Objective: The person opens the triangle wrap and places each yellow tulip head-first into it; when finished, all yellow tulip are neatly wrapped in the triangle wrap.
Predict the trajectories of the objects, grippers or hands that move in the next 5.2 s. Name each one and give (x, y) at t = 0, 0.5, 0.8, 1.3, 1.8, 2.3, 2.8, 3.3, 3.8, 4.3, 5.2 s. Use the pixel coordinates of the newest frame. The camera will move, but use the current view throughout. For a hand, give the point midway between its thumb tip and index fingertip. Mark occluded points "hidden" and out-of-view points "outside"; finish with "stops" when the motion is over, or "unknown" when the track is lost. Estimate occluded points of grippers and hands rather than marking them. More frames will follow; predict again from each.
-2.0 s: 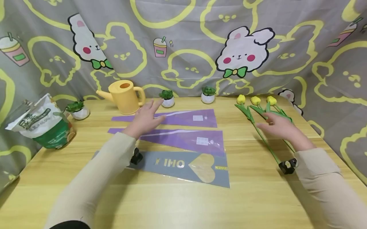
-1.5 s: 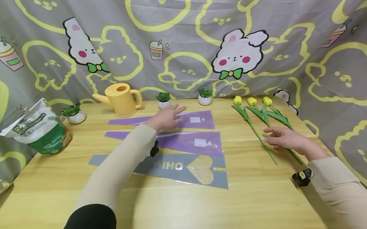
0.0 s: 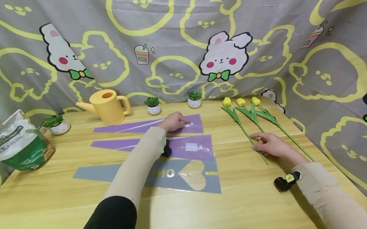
yellow tulip: (241, 125) (241, 125) (241, 125) (240, 125) (243, 127) (246, 122) (250, 114) (250, 97) (255, 90) (247, 93) (231, 102)
left hand: (188, 124) (185, 124) (185, 124) (184, 124) (183, 123) (181, 121) stops
right hand: (253, 143) (253, 142) (253, 142) (250, 142) (252, 143) (255, 139) (252, 132) (244, 120) (234, 109) (222, 107) (206, 113)

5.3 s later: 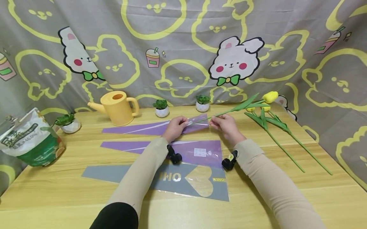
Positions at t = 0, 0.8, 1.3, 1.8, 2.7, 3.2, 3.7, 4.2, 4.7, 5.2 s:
yellow tulip: (239, 108) (233, 114) (230, 118) (230, 128) (230, 127) (229, 128) (224, 126) (215, 126) (203, 127) (198, 127)
right hand: (213, 118) (209, 123) (221, 125) (235, 121) (242, 125) (242, 126) (236, 124) (227, 124) (216, 125) (210, 125)

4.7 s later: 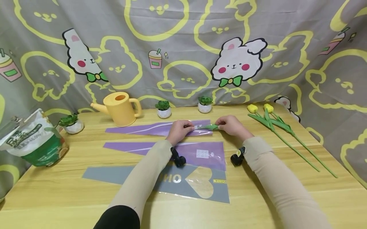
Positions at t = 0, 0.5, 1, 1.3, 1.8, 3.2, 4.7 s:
yellow tulip: (205, 128) (201, 128) (200, 129) (200, 129) (200, 129) (185, 127) (176, 128)
right hand: (218, 126) (213, 126) (225, 120) (233, 121) (235, 123) (215, 122) (210, 123)

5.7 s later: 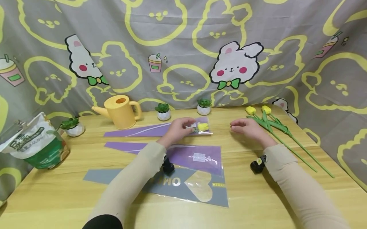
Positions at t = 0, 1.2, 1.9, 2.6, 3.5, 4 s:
yellow tulip: (271, 132) (271, 132) (269, 132) (267, 136) (261, 133) (259, 130)
purple triangle wrap: (174, 155) (166, 152) (163, 150) stops
left hand: (196, 126) (207, 156) (201, 151) (200, 151) (199, 149) (201, 152)
right hand: (233, 126) (285, 140) (281, 144) (275, 151) (265, 144) (261, 143)

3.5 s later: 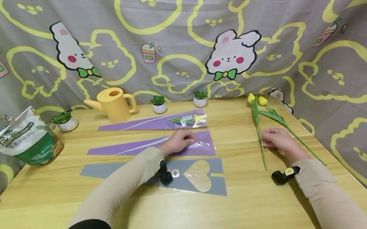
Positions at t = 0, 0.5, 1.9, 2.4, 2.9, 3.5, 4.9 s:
yellow tulip: (257, 125) (255, 122) (256, 116) (255, 118) (248, 119) (249, 118) (230, 129)
right hand: (261, 136) (257, 135) (242, 126) (241, 127) (234, 127) (238, 127) (217, 138)

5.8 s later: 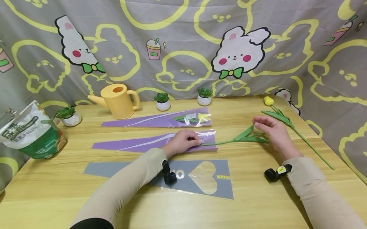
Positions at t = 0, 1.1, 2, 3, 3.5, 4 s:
yellow tulip: (235, 140) (234, 140) (215, 139) (205, 142) stops
right hand: (255, 122) (248, 136) (228, 138) (225, 135) (245, 137) (245, 139)

